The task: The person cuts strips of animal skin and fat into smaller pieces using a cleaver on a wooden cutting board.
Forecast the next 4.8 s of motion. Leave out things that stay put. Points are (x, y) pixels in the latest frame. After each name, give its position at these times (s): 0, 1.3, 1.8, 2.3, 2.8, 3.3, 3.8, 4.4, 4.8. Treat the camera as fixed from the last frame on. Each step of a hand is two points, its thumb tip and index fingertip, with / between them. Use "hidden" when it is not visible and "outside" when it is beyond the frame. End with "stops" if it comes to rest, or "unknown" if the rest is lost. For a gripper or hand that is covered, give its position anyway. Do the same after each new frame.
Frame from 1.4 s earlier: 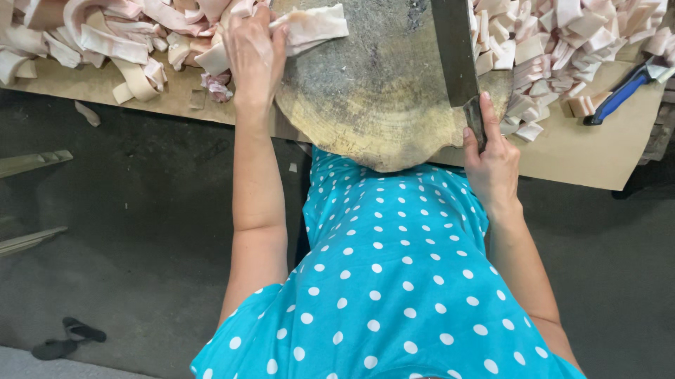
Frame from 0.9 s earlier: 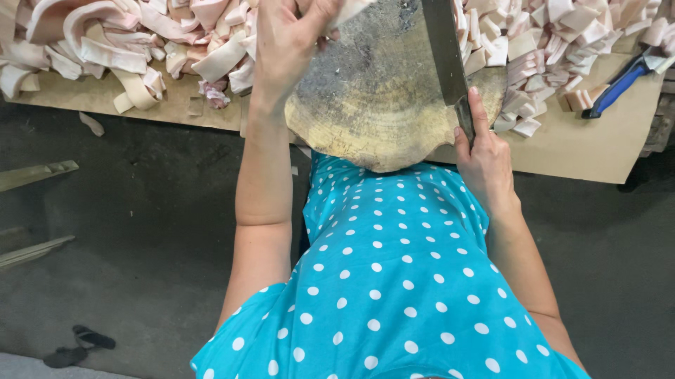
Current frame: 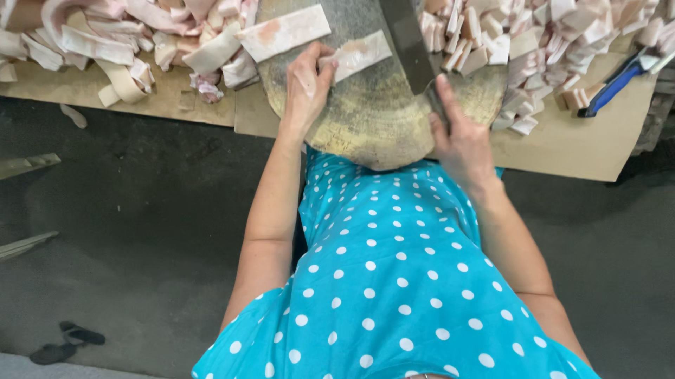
steel cleaver: (408, 47) (412, 52) (397, 54) (374, 73) (437, 52) (438, 52) (414, 51) (410, 55) (389, 52)
pale pork skin strip: (358, 55) (371, 58) (372, 56) (380, 59) hidden hidden hidden hidden hidden
wide pork skin strip with reddish spot: (283, 33) (283, 33) (283, 33) (286, 31) (322, 17) (371, 60) (366, 61) stops
left hand: (332, 62)/(328, 53) (359, 56)/(357, 47) (360, 47)/(359, 44) (264, 46)/(243, 16) (307, 0)/(307, 15) (337, 63)/(335, 56) (338, 63)/(335, 56) (340, 59)/(338, 52) (349, 59)/(347, 54)
right hand: (431, 116)/(444, 74) (436, 134)/(447, 95) (427, 124)/(437, 86) (416, 155)/(420, 122) (457, 126)/(473, 86) (454, 121)/(469, 81) (439, 124)/(448, 86) (437, 127)/(447, 90) (414, 134)/(423, 98)

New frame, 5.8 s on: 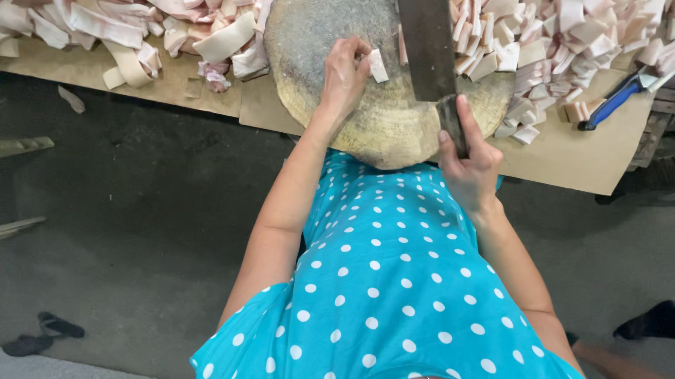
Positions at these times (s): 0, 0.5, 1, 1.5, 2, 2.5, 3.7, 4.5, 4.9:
steel cleaver: (428, 51) (406, 54) (442, 41) (440, 58) (439, 59) (411, 53) (398, 55) (396, 53) (371, 60)
smooth cream pork skin strip: (225, 39) (233, 36) (220, 20) (395, 69) (391, 66) (381, 67) (384, 65) (376, 79) hidden
left hand: (368, 57)/(365, 53) (229, 47)/(215, 29) (232, 27)/(230, 2) (366, 89)/(367, 59) (364, 73)/(361, 68) (353, 71)/(349, 68) (368, 66)/(364, 63) (374, 78)/(371, 63) (239, 40)/(234, 29)
right hand: (445, 132)/(465, 96) (441, 137)/(450, 104) (461, 123)/(480, 87) (453, 133)/(473, 86) (450, 123)/(469, 82) (429, 131)/(440, 92) (422, 136)/(431, 100) (426, 123)/(437, 84) (415, 149)/(423, 116)

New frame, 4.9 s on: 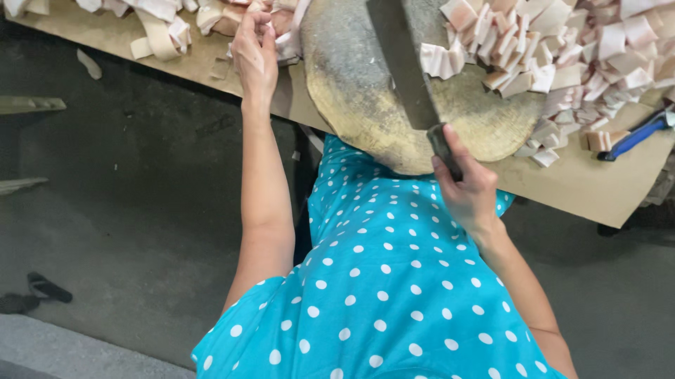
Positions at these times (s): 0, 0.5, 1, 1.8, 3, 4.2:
steel cleaver: (405, 65) (473, 52) (478, 59) (474, 58) (488, 53) (463, 64)
long narrow pinkish pork fat strip: hidden (273, 43) (412, 55) (387, 61) (395, 70) (395, 82)
left hand: (272, 29)/(269, 17) (283, 55)/(274, 47) (422, 57)/(408, 19) (345, 69)/(340, 55) (370, 77)/(368, 72) (378, 80)/(378, 68)
right hand: (437, 159)/(451, 127) (482, 136)/(504, 106) (482, 140)/(511, 100) (477, 139)/(505, 105) (483, 133)/(514, 104) (466, 157)/(499, 130)

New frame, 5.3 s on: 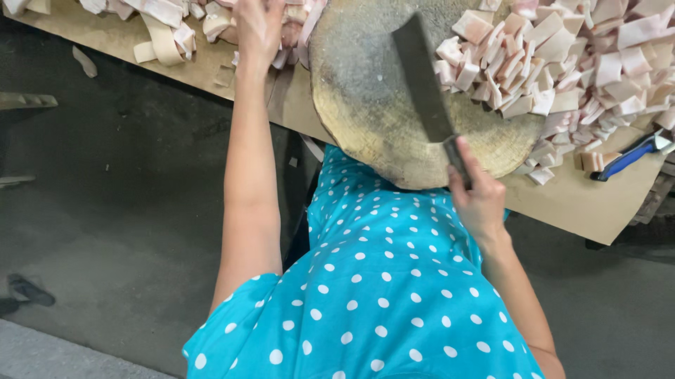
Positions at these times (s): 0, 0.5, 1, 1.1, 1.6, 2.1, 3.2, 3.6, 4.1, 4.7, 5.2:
steel cleaver: (423, 81) (466, 62) (475, 68) (475, 70) (478, 84) (503, 89) (506, 75) (447, 78) (425, 78) (420, 79) (401, 71)
long white pork fat strip: hidden hidden hidden (415, 20) (422, 80) (408, 92) (404, 87) (397, 92) (399, 94) (396, 91) (393, 86)
left hand: outside outside (340, 13)/outside (367, 66)/(385, 26) (388, 90)/(376, 75) (370, 97)/(363, 92) (378, 91)/(372, 89) (378, 89)/(371, 86) (386, 85)/(380, 82) (388, 83)/(384, 79) (376, 78)/(375, 64)
right hand: (452, 169)/(463, 137) (472, 154)/(495, 119) (477, 159)/(506, 117) (478, 158)/(507, 116) (480, 159)/(509, 116) (490, 166)/(526, 141) (489, 152)/(525, 126) (462, 148)/(483, 111) (443, 150)/(457, 116) (439, 156)/(454, 121) (425, 154)/(436, 119)

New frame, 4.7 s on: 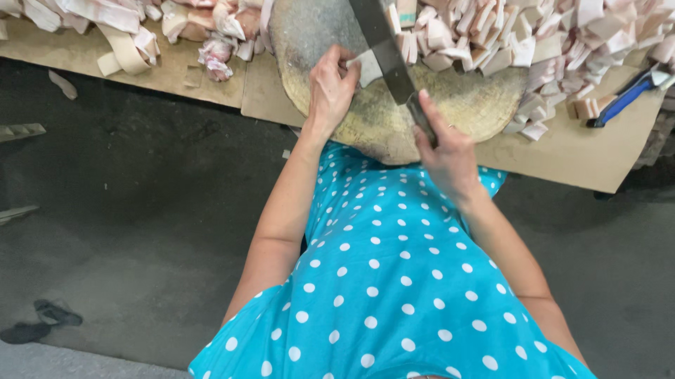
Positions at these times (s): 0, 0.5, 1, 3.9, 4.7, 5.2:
steel cleaver: (382, 51) (361, 45) (485, 31) outside outside (491, 50)
left hand: (355, 61)/(350, 58) (341, 58)/(338, 43) (410, 62)/(394, 34) unknown
right hand: (416, 128)/(424, 88) (401, 129)/(405, 90) (481, 117)/(511, 83) (530, 93)/(577, 51) (497, 114)/(540, 70) (485, 138)/(517, 96)

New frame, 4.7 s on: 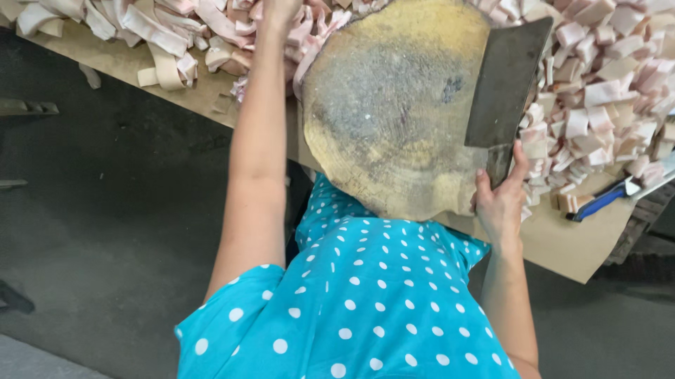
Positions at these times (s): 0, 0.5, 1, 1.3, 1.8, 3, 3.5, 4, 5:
steel cleaver: (505, 86) (482, 122) (454, 118) (482, 123) (451, 120) (421, 99) (470, 84) (477, 92) (473, 121)
short white pork fat strip: hidden (430, 116) (424, 120) (426, 121) (419, 126) (449, 94) hidden hidden hidden
right hand: (482, 174)/(520, 145) (470, 192)/(500, 162) (449, 175)/(471, 142) (474, 188)/(502, 160) (452, 186)/(473, 156) (438, 179)/(453, 149) (461, 163)/(485, 134) (466, 173)/(492, 144) (468, 191)/(492, 161)

